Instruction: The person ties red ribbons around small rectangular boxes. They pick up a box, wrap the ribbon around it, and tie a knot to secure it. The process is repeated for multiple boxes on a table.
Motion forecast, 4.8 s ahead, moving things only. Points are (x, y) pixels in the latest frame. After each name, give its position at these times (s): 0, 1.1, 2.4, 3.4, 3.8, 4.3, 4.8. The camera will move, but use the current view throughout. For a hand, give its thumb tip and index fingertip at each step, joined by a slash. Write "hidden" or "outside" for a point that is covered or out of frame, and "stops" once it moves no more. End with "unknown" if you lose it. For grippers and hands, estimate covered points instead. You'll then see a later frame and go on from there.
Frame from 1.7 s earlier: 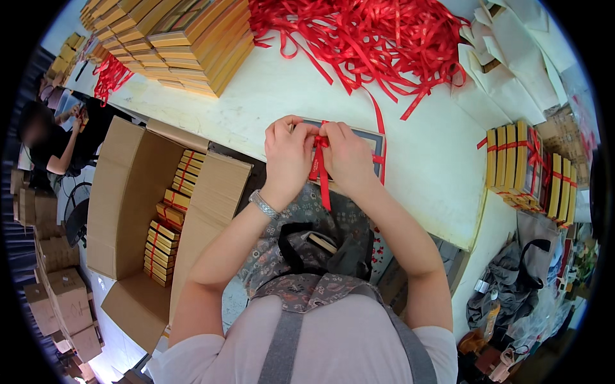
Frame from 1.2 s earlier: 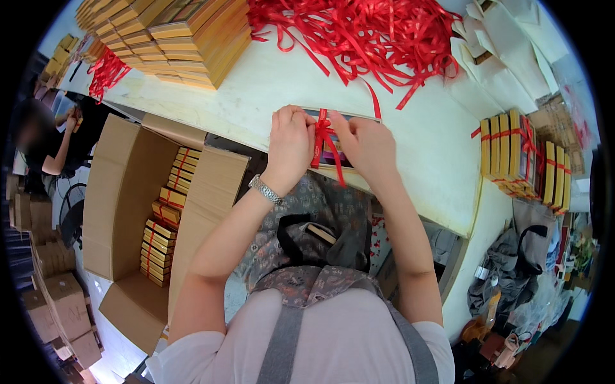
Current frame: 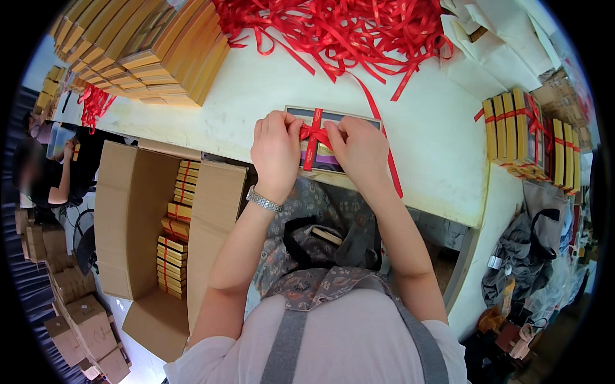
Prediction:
gold chocolate box with window lid: (332, 141) (542, 127) stops
red satin ribbon: (315, 133) (545, 116) (545, 110) stops
gold chocolate box with window lid: (152, 29) (152, 29) (277, 107) (300, 126) (300, 126) (300, 126) (294, 151)
red satin ribbon: hidden hidden (431, 228) (325, 67) (310, 71) (293, 99) (287, 139)
left hand: (299, 122)/(290, 123) (272, 136)/(272, 121) (301, 141)/(312, 117) (230, 200)/(232, 187) (273, 66)/(331, 87) (279, 117)/(287, 123) (269, 162)/(271, 180)
right hand: (328, 126)/(343, 136) (534, 131)/(552, 141) (442, 227)/(427, 235) (405, 8)/(388, 6) (336, 49)/(301, 40) (294, 103)/(280, 94) (301, 120)/(306, 122)

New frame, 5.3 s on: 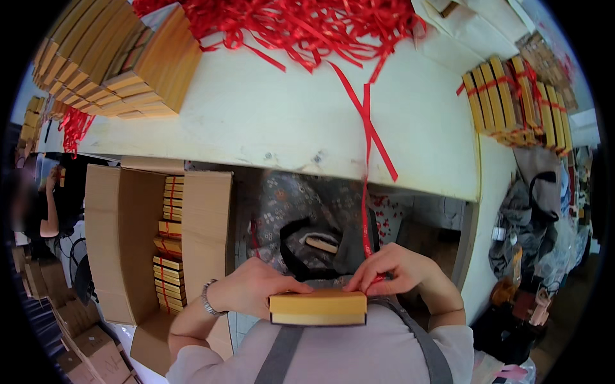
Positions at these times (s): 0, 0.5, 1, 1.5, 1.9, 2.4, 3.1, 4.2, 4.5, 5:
gold chocolate box with window lid: (318, 305) (333, 328) (330, 322) (328, 326) (339, 329) (334, 321) (282, 221) (274, 124) stops
red satin ribbon: (368, 259) (360, 313) (320, 299) (328, 310) (331, 305) (331, 294) (257, 215) (272, 117) (270, 115) (265, 112)
left hand: (293, 313)/(304, 292) (292, 326)/(305, 322) (316, 307)/(320, 302) (313, 304)/(300, 286) (335, 318)/(328, 313) (331, 310)/(326, 303) (200, 228)/(211, 200) (261, 96)/(278, 116) (266, 116)/(267, 106) (220, 111)/(241, 113)
right hand: (368, 292)/(361, 292) (358, 312)/(349, 313) (340, 296)/(326, 294) (342, 306)/(329, 302) (355, 304)/(347, 303) (346, 297)/(335, 294) (340, 208)/(340, 210) (262, 96)/(257, 94) (306, 115)/(297, 108) (286, 54)/(274, 61)

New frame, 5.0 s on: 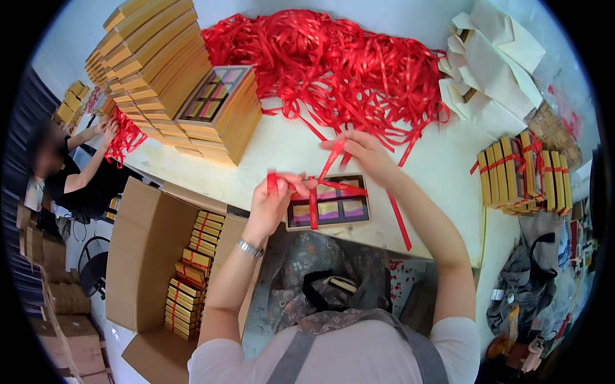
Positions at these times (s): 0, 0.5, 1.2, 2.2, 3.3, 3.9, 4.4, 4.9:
gold chocolate box with window lid: (328, 202) (328, 202) (338, 202) (346, 193) (351, 207) (348, 204) (345, 199) (338, 201)
red satin ribbon: (316, 185) (308, 189) (325, 201) (328, 199) (334, 202) (333, 198) (331, 197) (327, 199)
left hand: (282, 178)/(298, 182) (298, 192)/(304, 195) (307, 216)/(305, 198) (317, 210)/(320, 201) (323, 196)/(325, 192) (325, 200)/(324, 190) (322, 201)/(315, 193) (322, 200)/(321, 183)
right hand: (338, 139)/(327, 142) (321, 203)/(313, 201) (340, 213)/(346, 207) (338, 212)/(332, 205) (333, 238)/(336, 237) (333, 197)/(333, 191) (333, 202)/(333, 194) (336, 197)/(339, 194)

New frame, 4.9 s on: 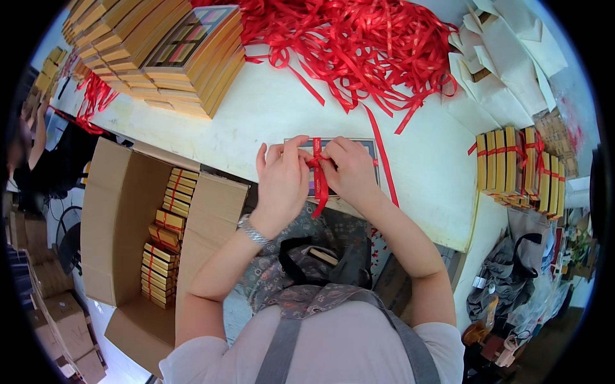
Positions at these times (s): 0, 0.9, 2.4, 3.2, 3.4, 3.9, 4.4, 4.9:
gold chocolate box with window lid: (332, 167) (328, 163) (543, 168) (540, 160) stops
red satin ribbon: (317, 163) (315, 154) (549, 152) (543, 147) stops
gold chocolate box with window lid: (189, 37) (189, 37) (189, 38) (301, 156) (301, 156) (301, 156) (301, 156) (298, 162)
red satin ribbon: (382, 154) (382, 154) (382, 154) (365, 284) (401, 204) (329, 125) (289, 151) (287, 155)
left hand: (308, 162)/(308, 142) (293, 152)/(288, 151) (189, 81)/(179, 36) (310, 278)/(325, 272) (244, 288)/(247, 273) (299, 174)/(308, 171) (280, 177)/(278, 177) (271, 184)/(276, 199)
right hand: (324, 159)/(328, 157) (331, 143)/(339, 148) (534, 170)/(545, 162) (551, 263)/(544, 266) (522, 153)/(515, 155) (378, 47)/(393, 48) (308, 137)/(306, 132) (298, 132)/(305, 134)

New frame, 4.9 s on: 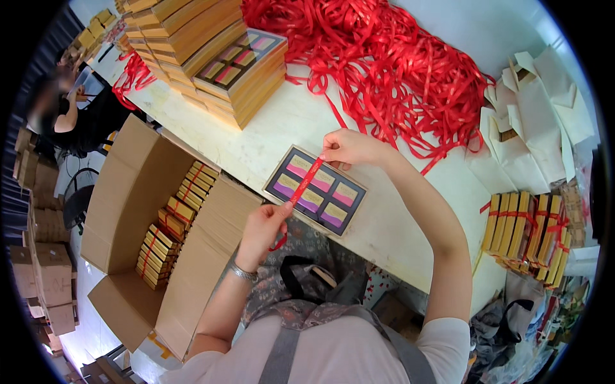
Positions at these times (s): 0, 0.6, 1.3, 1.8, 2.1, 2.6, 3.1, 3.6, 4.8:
gold chocolate box with window lid: (315, 190) (303, 354) (309, 363) (314, 357) (317, 361) (314, 361) (317, 355) (321, 205) (341, 197)
red satin ribbon: (307, 180) (335, 331) (318, 349) (314, 343) (325, 342) (313, 343) (319, 347) (303, 189) (331, 179)
left hand: (285, 205)/(286, 219) (271, 342)/(285, 339) (292, 349)/(296, 346) (316, 350)/(315, 324) (314, 353)/(318, 345) (309, 350)/(311, 343) (309, 380)/(316, 373) (270, 183)/(272, 175) (324, 178)/(329, 185)
right hand: (321, 161)/(328, 164) (328, 340)/(323, 338) (318, 350)/(318, 346) (325, 351)/(323, 344) (333, 349)/(330, 349) (334, 344)/(329, 339) (329, 340)/(322, 336) (380, 236)/(373, 241) (346, 179)/(340, 165)

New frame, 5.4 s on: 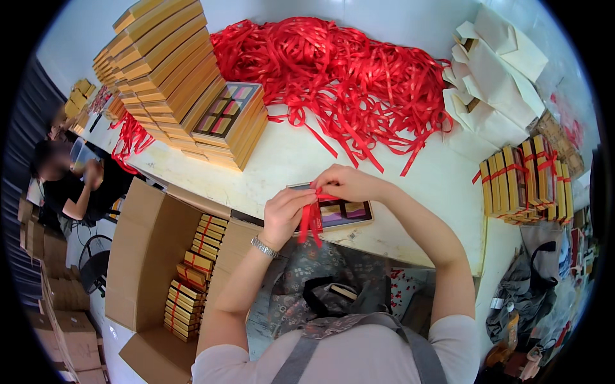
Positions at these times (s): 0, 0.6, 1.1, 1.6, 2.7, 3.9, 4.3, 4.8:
gold chocolate box with window lid: (330, 204) (330, 201) (334, 205) (330, 211) (332, 209) (339, 211) (350, 213) (348, 213)
red satin ribbon: (315, 199) (318, 196) (316, 210) (319, 211) (320, 212) (325, 214) (334, 213) (336, 214)
left hand: (309, 205)/(312, 195) (312, 210)/(317, 200) (303, 207)/(308, 207) (305, 207)/(311, 204) (309, 227)/(301, 222) (321, 218)/(321, 211) (325, 225)/(333, 219) (334, 218)/(327, 202)
right hand: (327, 188)/(321, 187) (333, 165)/(327, 166) (309, 189)/(303, 192) (340, 221)/(329, 212) (329, 213)/(340, 217) (329, 217)/(331, 215) (333, 179)/(320, 176) (340, 177)/(326, 165)

